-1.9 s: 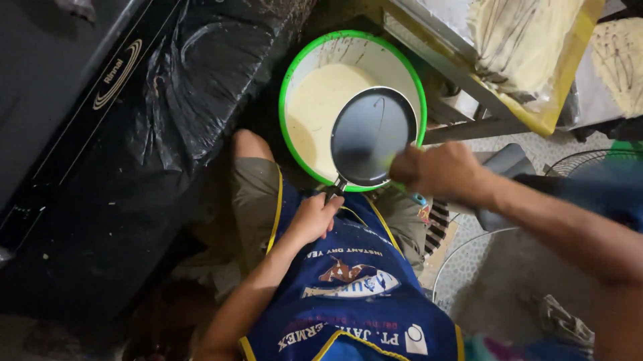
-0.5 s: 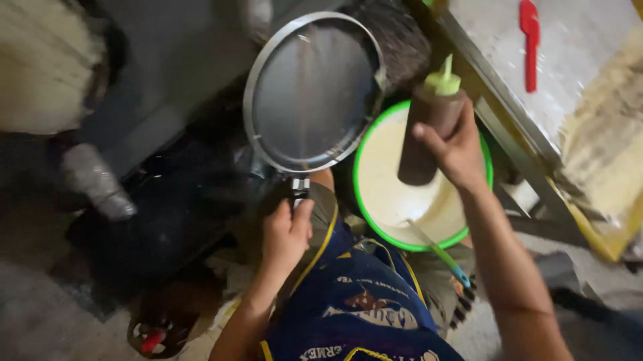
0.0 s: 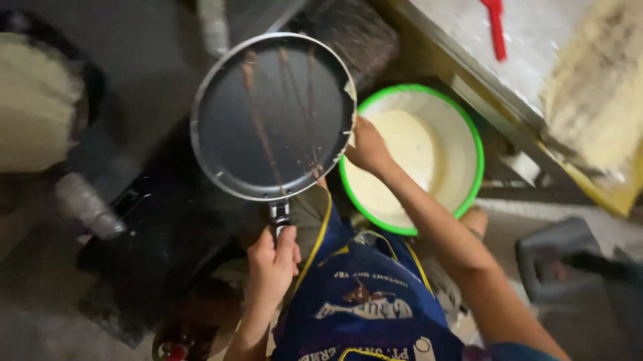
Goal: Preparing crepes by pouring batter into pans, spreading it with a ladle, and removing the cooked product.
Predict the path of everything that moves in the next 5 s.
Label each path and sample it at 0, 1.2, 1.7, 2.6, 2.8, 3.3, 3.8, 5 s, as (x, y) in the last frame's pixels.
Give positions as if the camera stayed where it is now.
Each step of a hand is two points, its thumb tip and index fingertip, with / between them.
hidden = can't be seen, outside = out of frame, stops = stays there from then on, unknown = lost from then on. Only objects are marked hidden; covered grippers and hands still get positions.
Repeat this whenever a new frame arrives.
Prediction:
frying pan with black handle: (273, 116) (404, 154) (392, 137) (423, 168) (436, 165) (448, 168) (453, 179) (417, 152)
ladle with green handle: hidden (448, 183) (455, 150) (444, 174) (462, 168) (476, 186) (471, 166) (447, 198)
left hand: (290, 229)/(291, 242) (368, 189)/(358, 201) (363, 184)/(360, 200) (390, 200)/(376, 213) (393, 210)/(376, 226) (401, 219)/(391, 229) (400, 222)/(390, 234) (363, 192)/(341, 190)
right hand: (335, 139)/(346, 109) (488, 236)/(492, 211) (493, 211)/(500, 185) (469, 224)/(478, 206) (486, 222)/(497, 207) (511, 249)/(523, 229) (501, 223)/(514, 206) (476, 241)/(483, 231)

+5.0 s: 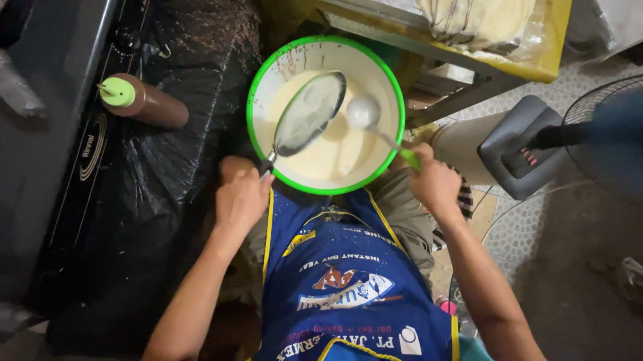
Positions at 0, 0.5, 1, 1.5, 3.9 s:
frying pan with black handle: (309, 113) (328, 112) (291, 135) (145, 203) hidden
ladle with green handle: (387, 138) (364, 165) (358, 173) (382, 175) (382, 175)
left hand: (273, 177)/(255, 183) (269, 166)/(249, 170) (304, 185)/(309, 201) (225, 260)/(236, 259) (255, 188)/(263, 194)
right hand: (413, 172)/(418, 159) (389, 181)/(389, 182) (329, 194)/(330, 170) outside outside

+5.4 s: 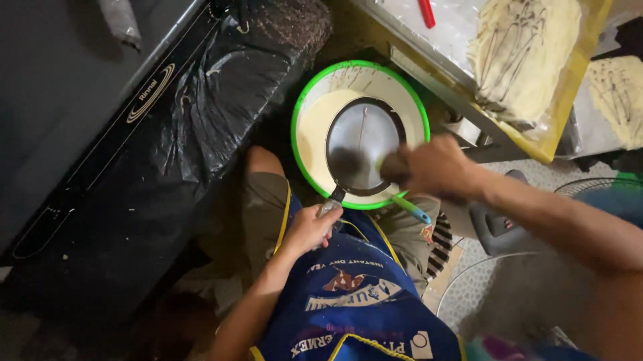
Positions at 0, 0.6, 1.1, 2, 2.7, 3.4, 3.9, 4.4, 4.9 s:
frying pan with wrapped handle: (366, 146) (303, 102) (16, 160) (368, 129) (348, 106) (397, 120) (409, 136) (392, 131) (395, 148)
chocolate squeeze bottle with green cap: (402, 167) (398, 96) (206, 72) stops
ladle with green handle: (402, 203) (402, 203) (410, 194) (429, 173) (415, 124) (406, 141) (443, 139) (442, 148) (393, 191)
left hand: (339, 210)/(334, 223) (300, 202)/(299, 212) (211, 251)/(205, 242) (308, 174)/(288, 170) (311, 156)/(310, 175) (354, 159)/(353, 179) (354, 191)/(348, 203) (342, 187)/(322, 193) (323, 186)/(312, 182)
right hand: (407, 188)/(407, 157) (380, 105)/(406, 68) (215, 115)/(233, 47) (464, 196)/(466, 188) (449, 173)/(453, 147) (438, 186)/(443, 165) (465, 190)/(472, 172) (458, 188)/(466, 179) (416, 207)/(409, 201)

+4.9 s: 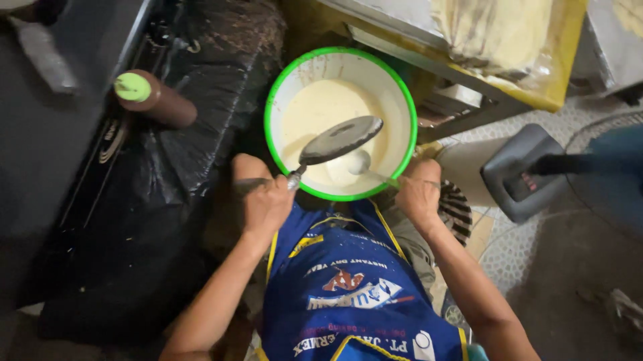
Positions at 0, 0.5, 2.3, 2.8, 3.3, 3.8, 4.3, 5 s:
frying pan with wrapped handle: (342, 139) (316, 112) hidden hidden hidden outside stops
frying pan with wrapped handle: (15, 6) (15, 6) outside outside outside outside (54, 169) (347, 146)
chocolate squeeze bottle with green cap: (157, 99) (157, 99) (157, 99) (157, 99) (157, 99) (157, 99) (159, 97) (381, 131)
ladle with green handle: (380, 176) hidden (394, 185) stops
left hand: (294, 187)/(281, 185) (312, 180)/(312, 196) unknown
right hand: (404, 190)/(397, 184) (294, 164)/(292, 154) outside outside outside (353, 69)/(331, 98) (156, 128)/(151, 78) (388, 146)/(378, 112)

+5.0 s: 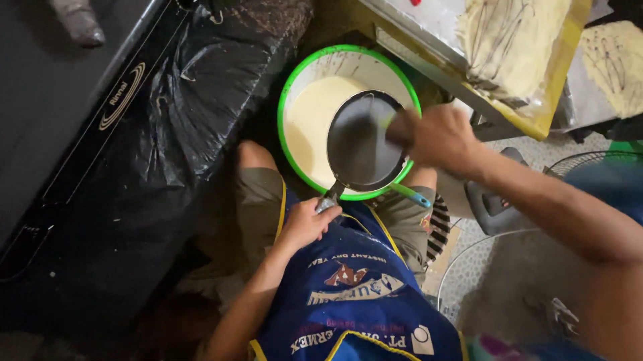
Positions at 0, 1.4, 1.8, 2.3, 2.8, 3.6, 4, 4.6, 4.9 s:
frying pan with wrapped handle: (369, 140) (268, 63) (423, 96) (468, 209) (479, 210) (478, 233) (495, 234) (322, 87) (301, 117)
chocolate squeeze bottle with green cap: (407, 130) (210, 23) stops
red spatula: (415, 2) outside (465, 127) (472, 229) (485, 255) (475, 238) (499, 215) (426, 14) (423, 11)
left hand: (339, 210)/(330, 218) (282, 171)/(277, 180) (382, 166)/(371, 179) (419, 242)/(406, 249) (437, 239)/(422, 249) (437, 249)/(419, 255) (440, 244)/(424, 257) (309, 204)/(302, 213) (292, 214)/(285, 230)
right hand: (414, 146)/(408, 112) outside (473, 148)/(474, 140) (470, 247)/(476, 241) (471, 256)/(475, 254) (476, 253)/(478, 245) (499, 250)/(494, 244) (440, 65)/(440, 30) (383, 130)/(394, 108)

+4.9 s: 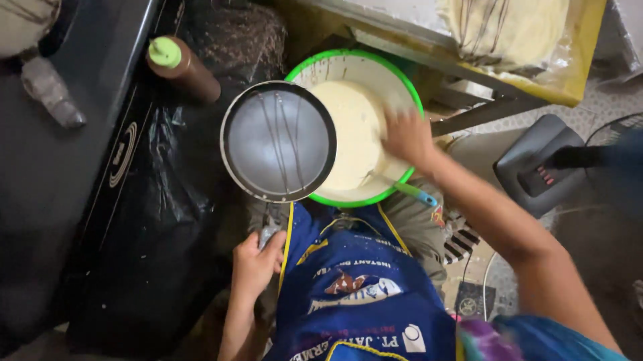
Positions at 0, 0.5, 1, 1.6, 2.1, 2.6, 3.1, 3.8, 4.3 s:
frying pan with wrapped handle: (278, 141) (313, 142) (332, 128) (316, 111) (355, 122) (375, 129) (365, 135) (340, 140) (336, 150)
ladle with green handle: (404, 188) (414, 159) (386, 151) (374, 120) (381, 135) (423, 120) (426, 123) (381, 187) hidden
red spatula: (385, 2) outside outside stops
left hand: (283, 235)/(279, 251) (287, 209)/(271, 220) (305, 178)/(303, 192) (309, 185)/(318, 199) (334, 166)/(336, 186) (343, 194)/(336, 206) (333, 198)/(325, 209) (302, 201)/(286, 205) (302, 219)/(309, 224)
right hand: (377, 131)/(385, 107) (452, 172)/(456, 169) (442, 186)/(444, 158) (435, 161)/(431, 136) (428, 178)/(434, 154) (454, 172)/(466, 152) (457, 177)/(466, 158) (408, 203)/(408, 196) (138, 289)/(161, 276)

